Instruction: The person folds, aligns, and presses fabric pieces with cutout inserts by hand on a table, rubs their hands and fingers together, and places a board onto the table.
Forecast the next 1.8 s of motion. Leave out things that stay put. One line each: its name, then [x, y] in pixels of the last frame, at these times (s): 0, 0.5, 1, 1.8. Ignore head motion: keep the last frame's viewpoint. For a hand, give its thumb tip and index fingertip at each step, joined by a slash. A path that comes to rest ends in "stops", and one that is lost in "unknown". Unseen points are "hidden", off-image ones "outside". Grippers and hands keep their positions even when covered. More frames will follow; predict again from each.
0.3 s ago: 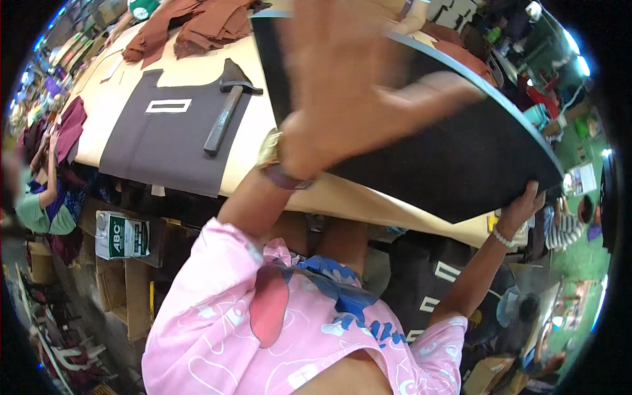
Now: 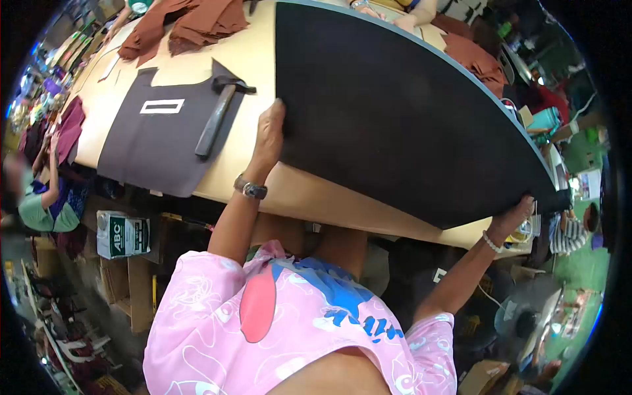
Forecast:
large black rectangular board: [395, 114] [383, 108] [351, 144] [355, 157]
left hand: [276, 98]/[296, 109] [277, 108]/[289, 126] [265, 155]/[266, 162] [256, 159]/[245, 138]
right hand: [530, 194]/[524, 184] [468, 181]/[461, 190] [437, 172]/[430, 184] [452, 192]/[457, 185]

